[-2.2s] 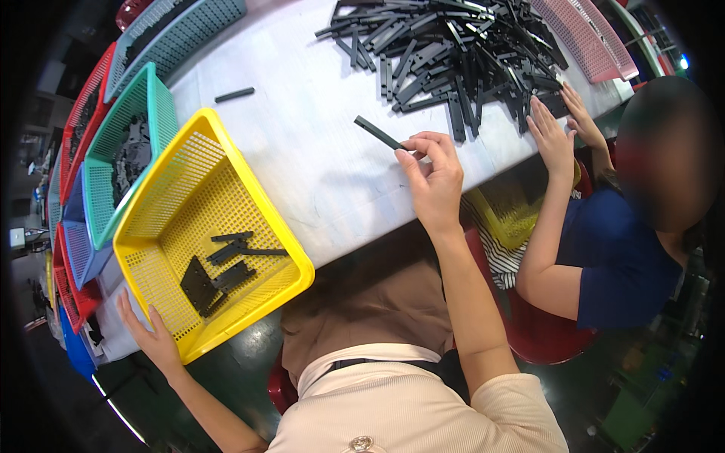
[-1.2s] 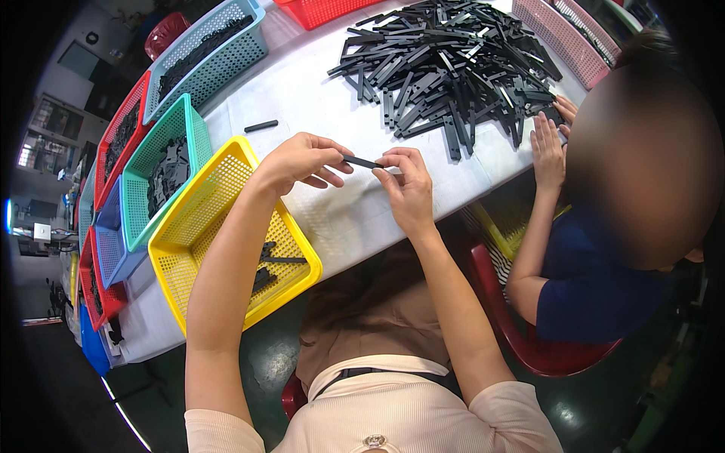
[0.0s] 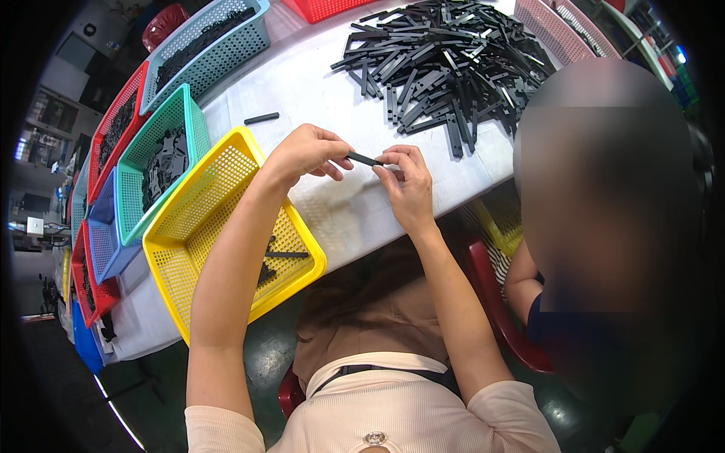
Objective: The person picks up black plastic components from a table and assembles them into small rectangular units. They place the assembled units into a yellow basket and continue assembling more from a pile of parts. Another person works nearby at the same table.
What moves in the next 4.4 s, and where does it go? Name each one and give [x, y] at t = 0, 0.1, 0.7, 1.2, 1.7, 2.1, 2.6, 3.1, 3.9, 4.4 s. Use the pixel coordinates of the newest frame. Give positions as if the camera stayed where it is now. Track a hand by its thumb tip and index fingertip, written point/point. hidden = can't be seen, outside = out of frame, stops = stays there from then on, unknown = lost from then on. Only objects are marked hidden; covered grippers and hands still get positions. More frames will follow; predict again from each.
yellow plastic basket: [232, 234] [232, 234] [232, 234] [232, 234] [232, 234] [232, 234] [227, 245] [252, 235] [320, 27] [280, 96]
black plastic bar: [364, 160] [364, 160] [361, 151] [361, 147] [363, 148] [371, 138] hidden hidden hidden hidden
black plastic bar: [262, 118] [262, 118] [262, 118] [262, 118] [262, 118] [262, 118] [262, 118] [262, 118] [280, 120] [342, 217]
left hand: [345, 151]/[350, 154] [346, 151]/[350, 153] [347, 134]/[354, 146] [349, 130]/[360, 143] [352, 131]/[361, 142] [307, 90]/[309, 79] [244, 330]/[247, 319] [336, 358]/[341, 348] [292, 133]/[289, 123] [341, 226]/[340, 210]
right hand: [378, 167]/[380, 160] [377, 167]/[380, 160] [380, 166]/[384, 157] [380, 161]/[387, 144] [385, 160]/[389, 146] [384, 156]/[386, 153] [271, 207]/[262, 172] [336, 208]/[328, 153] [440, 14]/outside [387, 73]/[380, 41]

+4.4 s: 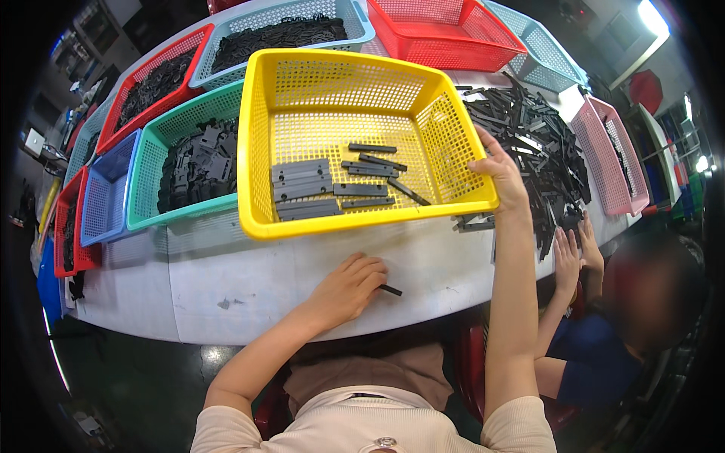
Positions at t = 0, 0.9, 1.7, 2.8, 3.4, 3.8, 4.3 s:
yellow plastic basket: [360, 145] [363, 115] [343, 134] stops
black plastic bar: [385, 288] [371, 305] [380, 271] [380, 268] [278, 223] stops
left hand: [377, 292]/[383, 280] [364, 310]/[366, 300] [367, 278]/[366, 264] [364, 268]/[362, 252] [263, 239]/[255, 226] [378, 252]/[386, 237] [450, 194]/[453, 176]
right hand: [469, 166]/[468, 126] [450, 124]/[456, 97] [446, 270]/[446, 259] [447, 269]/[443, 264] [459, 259]/[458, 248] [444, 229]/[469, 202] [457, 254]/[467, 230]

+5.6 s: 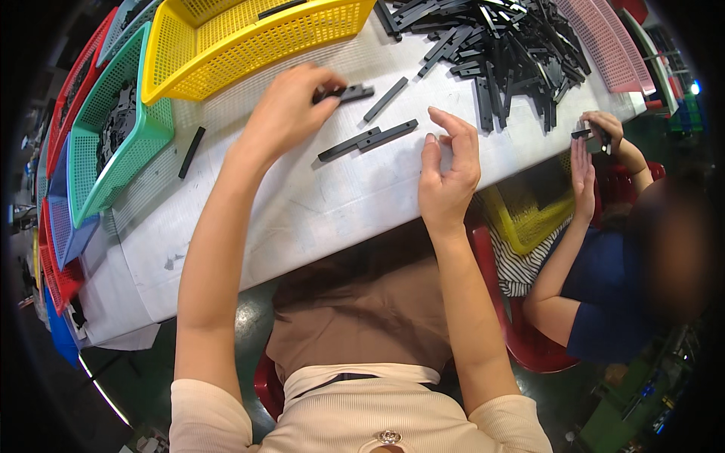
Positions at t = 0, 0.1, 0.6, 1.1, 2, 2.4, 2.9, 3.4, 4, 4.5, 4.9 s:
black plastic bar: [349, 144] [349, 144] [369, 138] [362, 156] [338, 169] stops
black plastic bar: [389, 135] [389, 135] [366, 155] [348, 180] stops
black plastic bar: [349, 96] [333, 118] [328, 123] [328, 123] [328, 123] [328, 123] [334, 140] [323, 138] [324, 137] [330, 150] [330, 150]
black plastic bar: [338, 92] [319, 117] [310, 124] [310, 124] [310, 124] [310, 124] [316, 122] [319, 120] [308, 117] [325, 132] [338, 143]
black plastic bar: [385, 100] [385, 100] [385, 100] [385, 100] [385, 100] [385, 100] [385, 100] [385, 100] [385, 100] [378, 111] [376, 111]
left hand: [335, 99]/[339, 79] [311, 126]/[316, 105] [325, 164]/[326, 144] [317, 171]/[320, 159] [310, 181]/[319, 155] [293, 151]/[294, 127] [290, 142]/[294, 122] [304, 152]/[308, 128] [295, 140]/[302, 109] [281, 149]/[302, 123] [286, 165]/[316, 144]
right hand: [431, 141]/[432, 111] [427, 140]/[427, 108] [406, 161]/[399, 144] [404, 181]/[404, 163] [400, 189]/[401, 171] [386, 149]/[386, 126] [377, 135]/[377, 125] [371, 134]/[377, 129] [369, 134]/[370, 123] [415, 113]/[389, 88] [414, 113]/[411, 100]

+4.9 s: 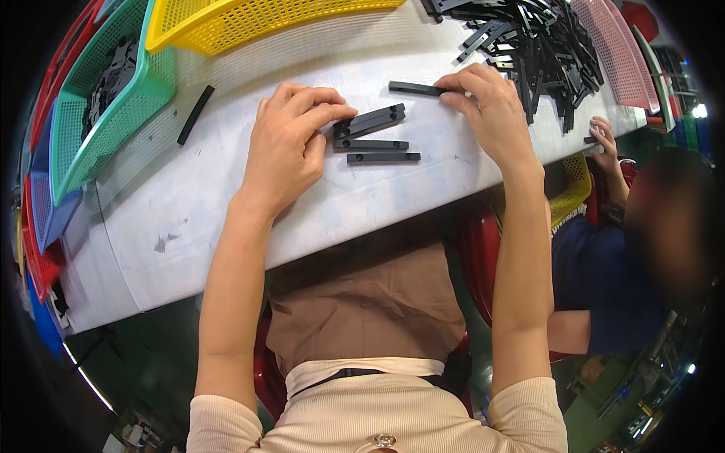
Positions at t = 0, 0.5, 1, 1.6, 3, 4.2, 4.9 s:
black plastic bar: [372, 145] [372, 145] [372, 145] [372, 138] [349, 152] [273, 172] [273, 172]
black plastic bar: [383, 157] [383, 157] [383, 157] [383, 148] [349, 160] [269, 186] [269, 186]
black plastic bar: [372, 126] [372, 126] [372, 126] [374, 130] [350, 144] [269, 167] [269, 167]
black plastic bar: [369, 117] [367, 119] [367, 119] [371, 124] [350, 136] [267, 161] [267, 161]
black plastic bar: [418, 88] [420, 85] [378, 91] [378, 117] [350, 130] [267, 155] [267, 155]
black plastic bar: hidden hidden hidden hidden hidden [428, 79] [402, 81]
left hand: [307, 135]/[345, 115] [303, 130]/[342, 112] [307, 115]/[336, 88] [346, 166]/[352, 107] [337, 170]/[338, 114] [278, 187]/[277, 144] [388, 95]/[400, 72]
right hand: [448, 97]/[446, 83] [446, 94]/[451, 87] [405, 85]/[405, 80] [403, 157]/[407, 94] [381, 164]/[389, 95] [493, 106]/[516, 94] [486, 95]/[481, 73]

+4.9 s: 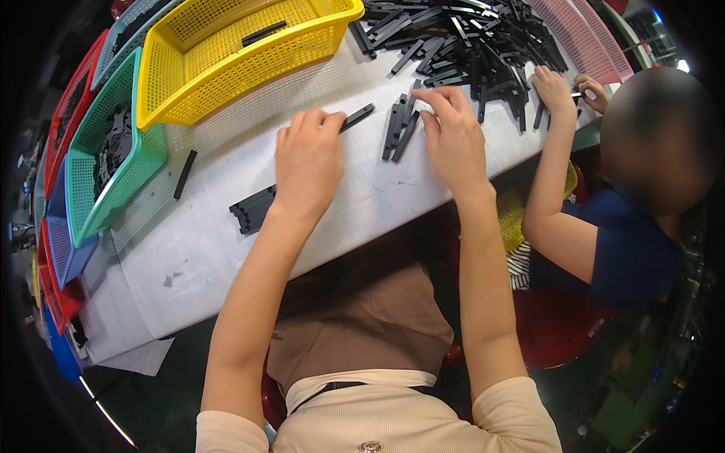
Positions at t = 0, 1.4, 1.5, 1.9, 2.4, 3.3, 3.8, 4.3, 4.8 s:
black plastic bar: [353, 119] [339, 128] [340, 126] [347, 124] [347, 117] [355, 132] [352, 131] [328, 115] [328, 115]
black plastic bar: [399, 122] [358, 140] [358, 138] [357, 142] [357, 142] [357, 142] [357, 142] [363, 140] [356, 143]
black plastic bar: [391, 133] [357, 155] stops
black plastic bar: [406, 136] [400, 152] stops
left hand: [337, 137]/[343, 113] [311, 149]/[316, 128] [311, 145]/[317, 125] [316, 127]/[321, 117] [317, 123]/[323, 113] [328, 151]/[340, 135] [331, 142]/[331, 129] [350, 159]/[354, 137] [322, 165]/[322, 144]
right hand: [428, 115]/[418, 96] [403, 130]/[388, 125] [399, 127]/[385, 119] [383, 116]/[373, 104] [377, 103]/[372, 102] [387, 134]/[387, 126] [389, 131]/[388, 122] stops

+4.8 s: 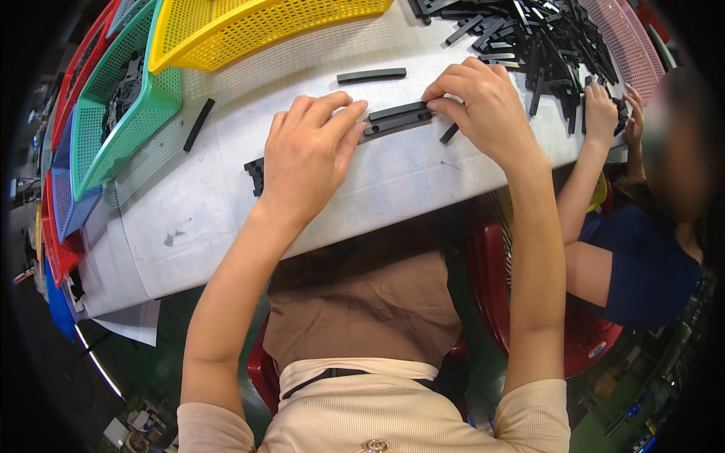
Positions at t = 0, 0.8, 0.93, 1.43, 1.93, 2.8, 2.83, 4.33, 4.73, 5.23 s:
black plastic bar: [372, 76] [395, 89] [395, 90] [390, 79] [390, 85] [396, 122] [395, 125] [384, 128] stops
black plastic bar: [398, 111] [400, 105] [400, 105] [400, 105] [400, 105] [400, 129] [399, 133] [389, 136] stops
black plastic bar: [398, 123] [398, 123] [398, 123] [398, 123] [398, 123] [398, 138] [398, 140] [384, 144] stops
black plastic bar: hidden hidden hidden hidden hidden [468, 98] [468, 99] [406, 95] [395, 88] [390, 108]
left hand: [357, 129]/[361, 107] [361, 86]/[367, 79] [361, 81]/[365, 75] [360, 77]/[365, 68] [365, 81]/[365, 74] [392, 144]/[398, 118] [390, 146]/[397, 120] [384, 100]/[382, 77] [366, 97]/[369, 86] [359, 105]/[361, 93]
right hand: [438, 101]/[436, 97] [424, 80]/[421, 71] [425, 78]/[421, 70] [413, 68]/[413, 63] [416, 81]/[418, 71] [491, 86]/[480, 75] [489, 87]/[478, 76] [440, 105]/[434, 89] [420, 92]/[421, 82] [420, 105]/[423, 93]

